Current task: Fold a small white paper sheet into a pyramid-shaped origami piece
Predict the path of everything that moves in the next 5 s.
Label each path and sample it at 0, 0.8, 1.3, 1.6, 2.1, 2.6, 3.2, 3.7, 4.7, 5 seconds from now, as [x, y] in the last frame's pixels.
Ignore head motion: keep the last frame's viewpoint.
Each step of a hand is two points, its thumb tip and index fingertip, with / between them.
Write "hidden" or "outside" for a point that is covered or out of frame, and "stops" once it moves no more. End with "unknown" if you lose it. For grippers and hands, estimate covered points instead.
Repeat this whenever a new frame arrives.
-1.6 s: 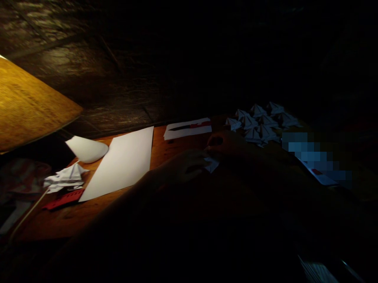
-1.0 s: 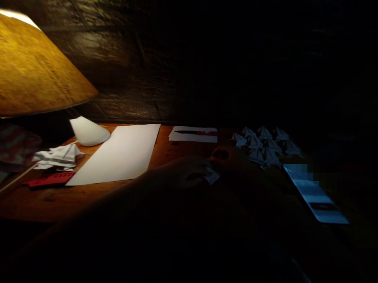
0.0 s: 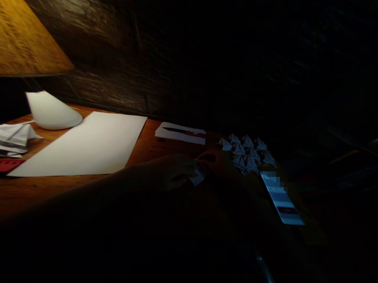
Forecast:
left hand: [185, 179]/[199, 180] [184, 180]/[198, 180] [182, 177]/[198, 174] [181, 177]/[197, 174] [183, 179]/[199, 176] [184, 179]/[199, 175] [184, 180]/[198, 177] [184, 180]/[201, 172] [185, 180]/[197, 174] [185, 181]/[196, 174]

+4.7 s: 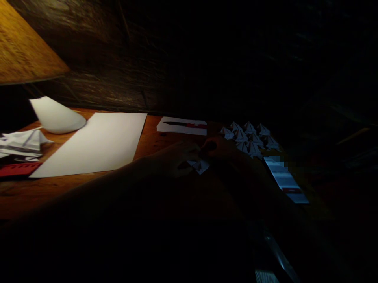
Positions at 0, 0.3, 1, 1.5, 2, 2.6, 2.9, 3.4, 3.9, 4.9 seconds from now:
small white folded origami paper: [200, 165] [199, 165] [200, 165] [197, 165] [193, 165] [188, 166] stops
left hand: [190, 169]/[200, 163] [190, 170]/[200, 163] [190, 169]/[200, 163] [189, 168]/[196, 161] [189, 172]/[193, 160] [185, 159]/[185, 158] [185, 161]/[189, 158] [184, 156]/[182, 156] [183, 155]/[180, 155] [183, 154]/[180, 155]
right hand: [204, 154]/[201, 150] [202, 155]/[201, 150] [205, 152]/[199, 144] [200, 157]/[197, 156] [200, 165]/[192, 158] [195, 165]/[190, 160] [197, 165]/[191, 160] [201, 169]/[198, 165] [201, 169]/[195, 161] [201, 168]/[196, 166]

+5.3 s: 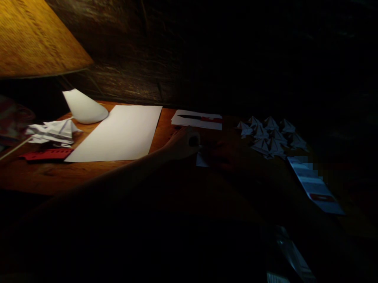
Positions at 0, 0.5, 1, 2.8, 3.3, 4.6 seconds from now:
left hand: [197, 147]/[197, 145] [193, 148]/[198, 150] [189, 149]/[201, 150] [191, 155]/[199, 155] [196, 149]/[200, 150] [196, 152]/[198, 152]

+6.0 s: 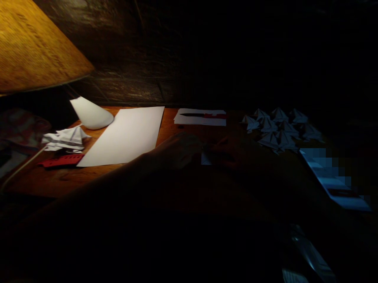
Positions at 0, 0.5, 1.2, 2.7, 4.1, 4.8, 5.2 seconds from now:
small white folded origami paper: [206, 158] [205, 159] [204, 159] [212, 144] [205, 150] [204, 152] [209, 153]
left hand: [192, 154]/[203, 153] [192, 155]/[203, 153] [198, 149]/[203, 150] [202, 145]/[204, 143] [201, 153]/[198, 158] [199, 145]/[198, 149] [199, 146]/[201, 144]
right hand: [216, 162]/[206, 151] [216, 162]/[212, 159] [209, 170]/[210, 153] [209, 149]/[205, 143] unknown

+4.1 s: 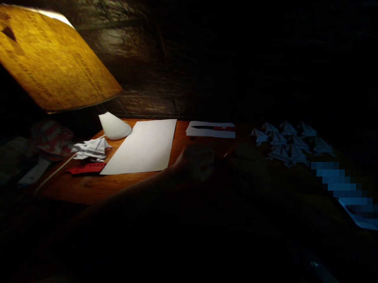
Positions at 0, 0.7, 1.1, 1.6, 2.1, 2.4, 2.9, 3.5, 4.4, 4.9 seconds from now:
left hand: [216, 165]/[213, 169] [214, 157]/[213, 160] [213, 157]/[216, 156] [219, 155]/[212, 157] [221, 161]/[212, 163] [222, 163]/[213, 166] [220, 161]/[212, 165] [220, 156]/[206, 162] [222, 157]/[207, 162] [218, 153]/[205, 158]

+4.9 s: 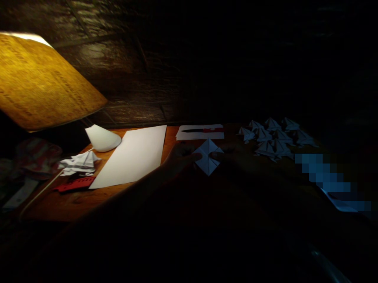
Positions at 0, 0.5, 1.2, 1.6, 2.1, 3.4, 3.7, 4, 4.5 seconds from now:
small white folded origami paper: [209, 156] [209, 151] [208, 159] [207, 150] [205, 160] [207, 156] [211, 163] [215, 167] [211, 166]
left hand: [205, 156]/[194, 162] [204, 154]/[201, 158] [206, 163]/[204, 161] [207, 164]/[202, 158] [206, 159]/[198, 166] [197, 160]/[206, 149] [194, 165]/[212, 159] [205, 171]/[215, 166] [211, 174]/[214, 155]
right hand: [210, 155]/[210, 159] [215, 147]/[215, 143] [206, 161]/[211, 156] [206, 160]/[214, 160] [204, 164]/[218, 167] [214, 148]/[214, 149] [219, 155]/[216, 154] [219, 157]/[215, 157] [217, 165]/[211, 154]

